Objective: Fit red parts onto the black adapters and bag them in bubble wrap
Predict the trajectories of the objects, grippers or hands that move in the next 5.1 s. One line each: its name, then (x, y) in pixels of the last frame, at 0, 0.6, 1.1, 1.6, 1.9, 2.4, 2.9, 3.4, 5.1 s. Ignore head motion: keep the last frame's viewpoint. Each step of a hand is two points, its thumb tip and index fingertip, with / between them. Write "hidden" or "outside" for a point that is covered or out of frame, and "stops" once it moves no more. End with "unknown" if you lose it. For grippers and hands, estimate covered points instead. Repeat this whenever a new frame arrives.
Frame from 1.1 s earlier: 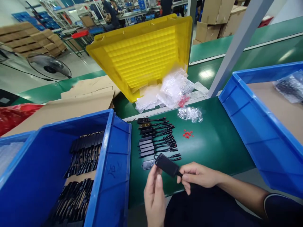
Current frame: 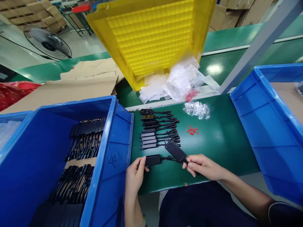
black adapter with cable: (176, 151) (194, 141) (229, 129) (214, 132) (203, 144) (193, 151) (186, 160) (190, 163) (223, 136)
bubble wrap bag: hidden hidden hidden (161, 137) (166, 142) (155, 145) (156, 149) (164, 155) (219, 134)
left hand: (146, 157)/(148, 162) (163, 126)/(160, 122) (176, 98)/(176, 101) (136, 126)/(132, 125) (169, 149)/(167, 148) (166, 151)/(167, 153) (165, 153)/(162, 156) (169, 157)/(168, 161) (154, 161)/(153, 151)
right hand: (187, 164)/(183, 170) (199, 157)/(193, 164) (221, 147)/(210, 152) (210, 151)/(199, 155) (203, 158)/(196, 161) (201, 159)/(194, 157) (199, 163)/(191, 162) (199, 166)/(191, 165) (225, 132)/(223, 136)

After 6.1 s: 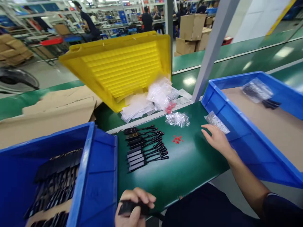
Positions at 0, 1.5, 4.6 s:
black adapter with cable: (134, 209) (153, 199) (174, 138)
left hand: (144, 205)/(143, 202) (140, 201)/(150, 184) (142, 122)/(126, 108)
right hand: (202, 131)/(200, 129) (166, 198)/(161, 201) (185, 150)/(182, 158)

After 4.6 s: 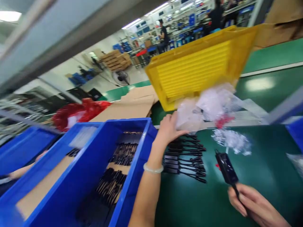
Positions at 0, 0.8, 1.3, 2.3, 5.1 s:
black adapter with cable: (227, 168) (227, 171) (228, 172) outside outside
black adapter with cable: (171, 171) (171, 171) (171, 171) (171, 171) (168, 192)
bubble wrap bag: (187, 118) (189, 127) (188, 132) (172, 211) outside
left hand: (190, 131)/(178, 112) (190, 142)/(183, 125) (186, 147)/(184, 129) (188, 221)/(190, 226) (170, 199)/(167, 188)
right hand: (241, 196)/(232, 201) (244, 202)/(233, 204) (244, 201)/(233, 205) outside (264, 180)/(259, 175)

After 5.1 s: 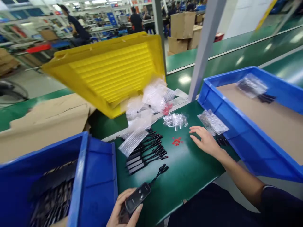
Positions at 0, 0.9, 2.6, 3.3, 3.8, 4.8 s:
black adapter with cable: (137, 197) (158, 209) (154, 177) (174, 144) (169, 153) (168, 188)
bubble wrap bag: (133, 142) (133, 142) (133, 142) (136, 151) (148, 191) (141, 191)
left hand: (138, 200)/(133, 194) (154, 217)/(148, 197) unknown
right hand: (192, 135)/(190, 134) (161, 203)/(150, 206) (175, 168)/(171, 173) (187, 154)/(179, 156) (185, 172)/(174, 170) (187, 191)/(175, 191)

